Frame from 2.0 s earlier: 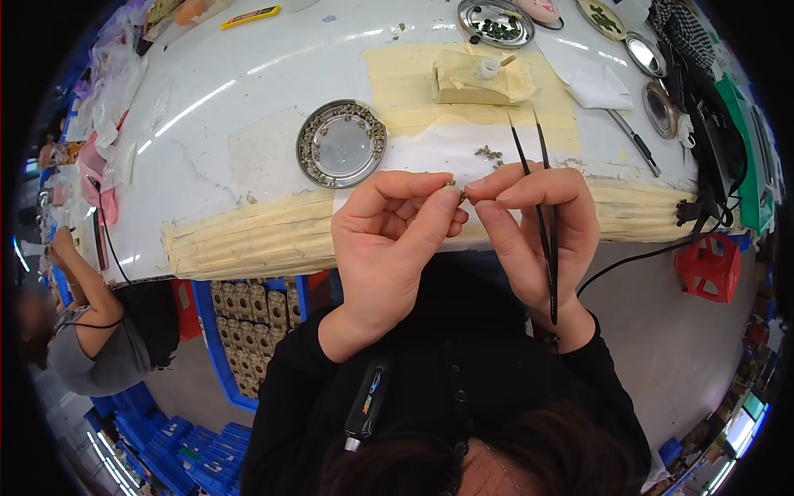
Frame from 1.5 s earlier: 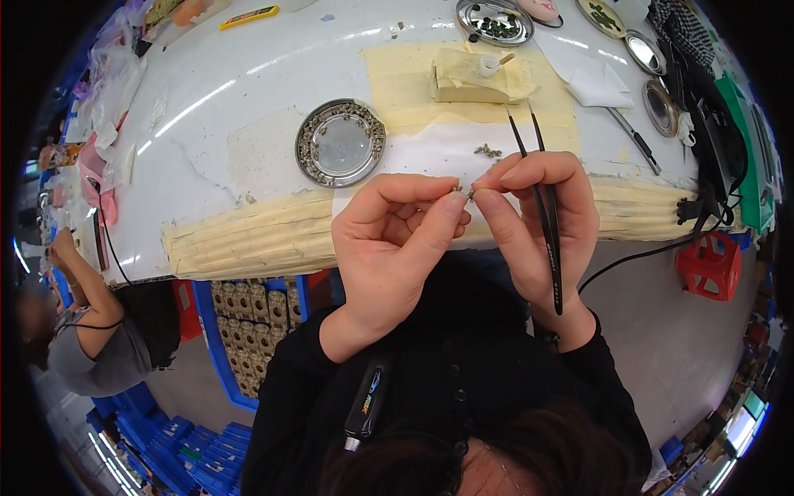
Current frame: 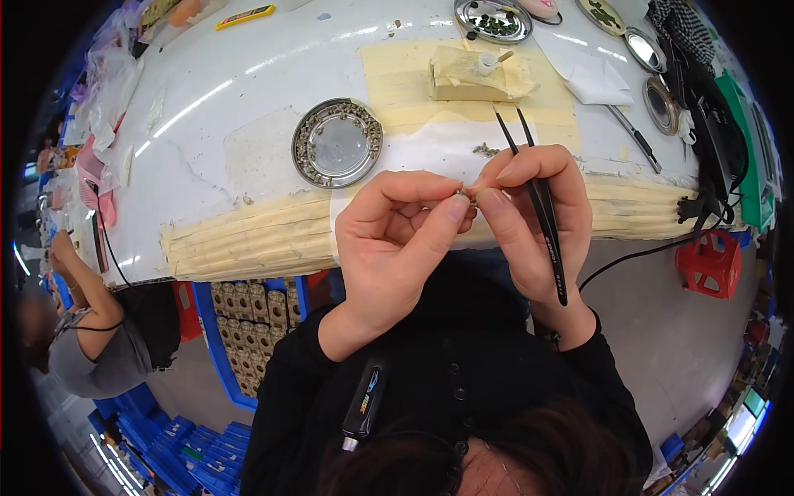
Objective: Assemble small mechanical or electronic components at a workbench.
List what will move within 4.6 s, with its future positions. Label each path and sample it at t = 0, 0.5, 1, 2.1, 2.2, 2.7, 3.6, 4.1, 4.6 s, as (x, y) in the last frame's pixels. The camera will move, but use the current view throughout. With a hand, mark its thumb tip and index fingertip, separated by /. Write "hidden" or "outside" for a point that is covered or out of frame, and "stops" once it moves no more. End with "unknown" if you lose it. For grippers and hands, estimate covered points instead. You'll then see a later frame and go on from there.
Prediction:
black tweezers: (542, 213) (542, 242) (537, 231) (547, 230) (547, 225) (538, 185) (537, 220) stops
small metal component: (464, 193) (448, 202) (441, 210) (461, 220) (466, 219) (449, 205) (458, 202) stops
left hand: (453, 211)/(447, 185) (437, 217)/(432, 198) (432, 223)/(421, 204) (447, 223)/(451, 215) (449, 227)/(450, 214) (440, 217)/(441, 194) (444, 219)/(443, 194) (443, 218)/(444, 193) (444, 223)/(448, 198)
right hand: (480, 200)/(499, 174) (483, 225)/(495, 227) (482, 219)/(494, 206) (478, 223)/(497, 203) (481, 220)/(498, 198) (511, 164)/(520, 150) (471, 211)/(494, 194) (471, 210)/(493, 190) (470, 216)/(490, 198)

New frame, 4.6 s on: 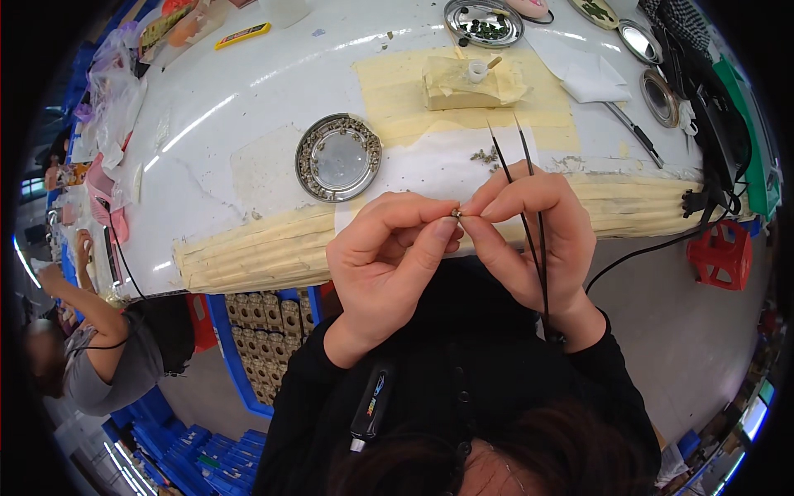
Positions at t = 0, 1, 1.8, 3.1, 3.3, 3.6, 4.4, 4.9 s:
black tweezers: (531, 226) (524, 244) (530, 224) (528, 218) stops
small metal component: (457, 215) (458, 241) (453, 215) (452, 215) (452, 219) (450, 219) (445, 203) (444, 204)
left hand: (443, 232)/(445, 208) (444, 241)/(444, 225) (439, 225)/(446, 216) (441, 222)/(448, 218) (439, 222)/(447, 222) (439, 222)/(447, 221) (434, 211)/(444, 208) (434, 218)/(438, 207)
right hand: (467, 224)/(485, 206) (474, 254)/(482, 238) (473, 225)/(490, 208) (466, 219)/(480, 198) (467, 225)/(482, 200) (467, 230)/(487, 210) (463, 217)/(484, 200) (462, 213)/(480, 199)

